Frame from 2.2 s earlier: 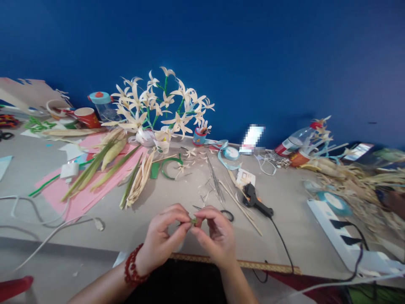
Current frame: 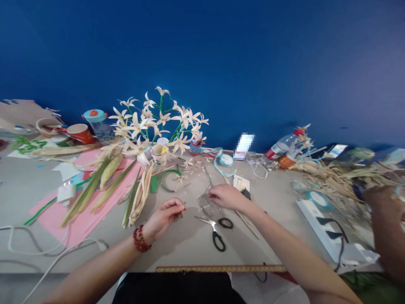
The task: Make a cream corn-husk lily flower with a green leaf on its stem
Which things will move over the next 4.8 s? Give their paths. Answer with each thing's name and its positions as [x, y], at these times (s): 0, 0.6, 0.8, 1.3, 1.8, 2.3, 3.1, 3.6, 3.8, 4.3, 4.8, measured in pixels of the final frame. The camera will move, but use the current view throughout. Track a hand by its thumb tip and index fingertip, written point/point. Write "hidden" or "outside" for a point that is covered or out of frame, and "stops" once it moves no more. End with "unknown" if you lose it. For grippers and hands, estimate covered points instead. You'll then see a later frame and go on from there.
small green husk bud: [182, 212] [182, 212] [182, 212] [183, 212] [184, 215] [185, 214] [185, 216] [189, 220] [189, 221] [194, 224] [190, 217]
thin metal wire: [205, 197] [204, 196] [204, 194] [189, 209] [188, 211] [189, 213] [188, 214] hidden hidden hidden hidden
left hand: [184, 206]/[182, 208] [185, 206]/[182, 209] [184, 207]/[182, 208] [183, 205]/[182, 207] [186, 208]/[183, 211] [187, 209]/[183, 210] [187, 210]/[183, 211] [189, 217]/[186, 221] [188, 220]/[185, 224] [191, 228]/[197, 228] [191, 221]/[189, 225]
right hand: [212, 199]/[211, 200] [211, 201]/[210, 202] [210, 198]/[209, 198] [193, 215]/[193, 211] [189, 218]/[192, 212] [191, 219]/[194, 213] [190, 217]/[194, 215] [191, 224]/[197, 222] [189, 226]/[196, 223] [191, 224]/[193, 221] [191, 224]/[192, 217]

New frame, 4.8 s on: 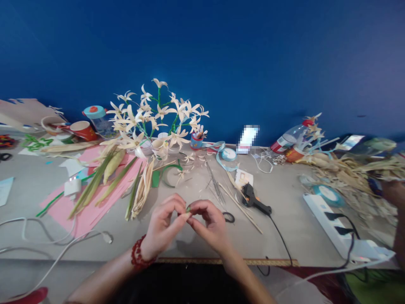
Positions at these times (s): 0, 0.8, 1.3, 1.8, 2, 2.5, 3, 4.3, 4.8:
left hand: [189, 215]/[187, 219] [192, 214]/[188, 216] [194, 219]/[190, 219] [192, 216]/[189, 218] [191, 216]/[191, 218] [192, 218]/[192, 226] [193, 218]/[196, 230] [191, 216]/[190, 225] [191, 213]/[194, 221]

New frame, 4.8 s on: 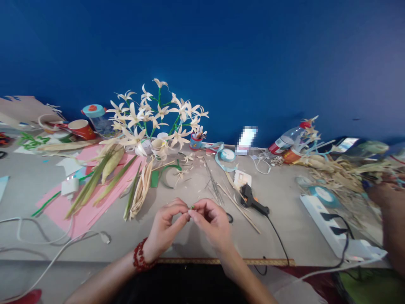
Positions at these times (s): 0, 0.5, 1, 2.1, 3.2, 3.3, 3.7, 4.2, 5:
small green husk bud: [190, 211] [192, 209] [191, 206] [194, 209] [195, 213] [194, 213] [194, 213] [195, 213] [196, 200]
black hot glue gun: [251, 200] [251, 200] [251, 200] [251, 200] [251, 199] [250, 198] [251, 200] [263, 192] [245, 214]
left hand: [191, 213]/[193, 221] [192, 211]/[194, 218] [190, 209]/[192, 218] [192, 213]/[194, 222] [189, 213]/[196, 215] [189, 214]/[197, 215] [188, 213]/[197, 215] [191, 214]/[198, 218] [195, 203]/[197, 211]
right hand: [191, 210]/[193, 212] [194, 207]/[196, 214] [194, 208]/[195, 202] [197, 214]/[192, 206] [258, 208]/[252, 199] [258, 209]/[251, 198] [260, 210]/[251, 200] [267, 198]/[257, 195] [236, 220]/[233, 224]

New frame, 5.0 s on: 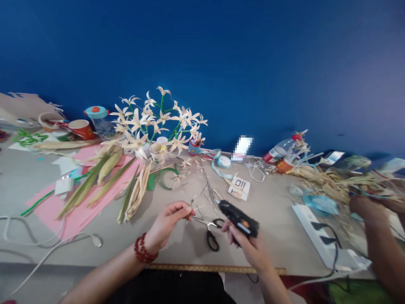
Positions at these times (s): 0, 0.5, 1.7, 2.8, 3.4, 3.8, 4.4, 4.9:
black hot glue gun: [239, 219] [218, 225] [216, 226] stops
left hand: [191, 207]/[192, 215] [192, 212]/[193, 220] [192, 212]/[193, 221] stops
right hand: [230, 225]/[227, 229] [214, 233]/[213, 232] [212, 233]/[215, 235] [212, 233]/[216, 236] [212, 233]/[216, 236] [212, 233]/[216, 236] [212, 233]/[217, 237] [211, 235]/[213, 237]

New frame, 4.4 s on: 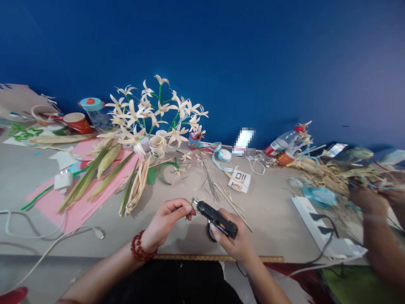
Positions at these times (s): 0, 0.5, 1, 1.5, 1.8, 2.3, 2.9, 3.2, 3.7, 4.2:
small green husk bud: [192, 202] [193, 202] [193, 202] [187, 197] [172, 190] [170, 192] [183, 191] [180, 188] [180, 195] [188, 203]
black hot glue gun: [217, 220] [216, 221] [218, 221] [254, 197] [247, 203] [245, 202] [245, 206] stops
cream corn-husk petal: hidden hidden hidden hidden hidden hidden [202, 161] [200, 173] [189, 197] [191, 202]
left hand: [192, 206]/[193, 215] [191, 205]/[191, 216] [191, 205]/[192, 215] [187, 200]/[187, 207] [171, 194]/[173, 197] [169, 197]/[172, 200] [182, 194]/[184, 201] [181, 192]/[183, 197] [181, 199]/[185, 204] [187, 208]/[188, 215]
right hand: [213, 225]/[218, 229] [212, 227]/[214, 229] [214, 227]/[217, 228] [244, 204]/[246, 199] [252, 211]/[248, 203] [250, 205]/[249, 197] [202, 163]/[204, 165] [202, 174]/[203, 177] [192, 204]/[191, 207] [194, 215]/[195, 214]

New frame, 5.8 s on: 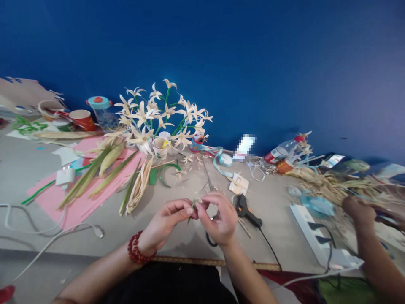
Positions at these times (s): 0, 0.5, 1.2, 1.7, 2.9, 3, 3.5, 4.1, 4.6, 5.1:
cream corn-husk petal: [197, 202] [197, 202] [196, 202] [196, 202] [203, 207] [203, 208] [199, 203] stops
right hand: [200, 204]/[200, 203] [199, 204]/[199, 202] [200, 205]/[201, 199] [201, 205]/[203, 199] [209, 212]/[206, 210] [206, 214]/[204, 212] [200, 212]/[199, 212] [194, 218]/[194, 216] [195, 220]/[196, 222] [195, 218]/[197, 221]

